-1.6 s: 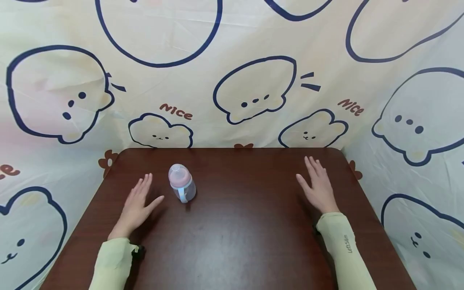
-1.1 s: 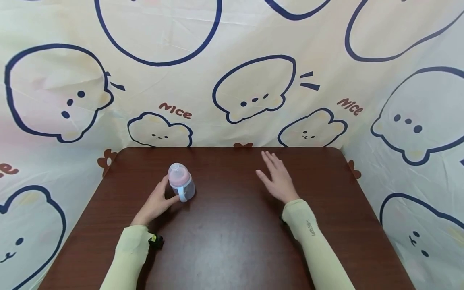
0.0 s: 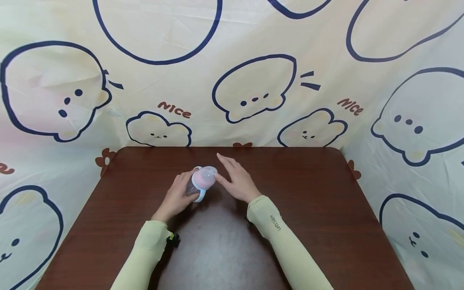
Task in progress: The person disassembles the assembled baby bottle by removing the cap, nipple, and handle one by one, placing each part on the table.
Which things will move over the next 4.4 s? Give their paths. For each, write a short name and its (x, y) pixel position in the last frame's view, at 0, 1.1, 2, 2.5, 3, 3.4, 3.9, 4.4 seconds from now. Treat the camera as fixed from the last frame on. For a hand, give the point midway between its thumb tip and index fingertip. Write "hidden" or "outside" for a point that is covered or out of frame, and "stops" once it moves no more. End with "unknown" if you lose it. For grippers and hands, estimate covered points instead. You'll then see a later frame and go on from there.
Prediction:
clear baby bottle with blue handles: (196, 185) (204, 187) stops
clear dome bottle cap: (210, 174) (219, 178) (221, 181) (222, 181) stops
bottle nipple with pink collar: (204, 178) (214, 181) stops
left hand: (194, 182) (204, 185) (207, 185) stops
right hand: (211, 164) (205, 174) (207, 180) (208, 179) (209, 180) stops

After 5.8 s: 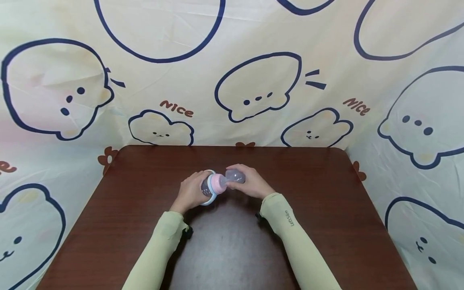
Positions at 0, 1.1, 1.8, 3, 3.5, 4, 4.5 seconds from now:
clear dome bottle cap: (235, 176) (253, 168) (261, 163) (278, 157) (281, 155) (283, 154) (284, 153)
right hand: (222, 177) (240, 168) (249, 161) (267, 153) (271, 152) (273, 151) (276, 148)

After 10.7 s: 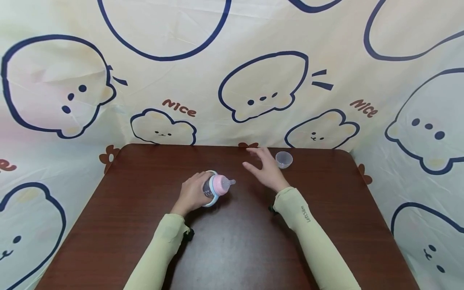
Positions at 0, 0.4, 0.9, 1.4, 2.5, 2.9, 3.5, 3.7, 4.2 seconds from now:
right hand: (241, 157) (221, 173) (212, 184) stops

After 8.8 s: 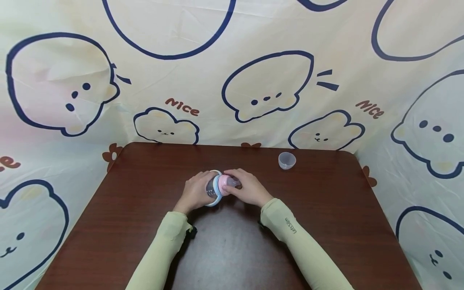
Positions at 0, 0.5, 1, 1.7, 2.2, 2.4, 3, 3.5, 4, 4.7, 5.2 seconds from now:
bottle nipple with pink collar: (227, 184) (227, 184) (227, 183) (227, 184) (228, 184) (227, 184) (228, 184) (229, 184) (232, 183) (240, 180) (246, 176)
right hand: (220, 181) (219, 182) (219, 182) (221, 182) (221, 182) (222, 180) (221, 183) (221, 184) (225, 183) (233, 179) (240, 176)

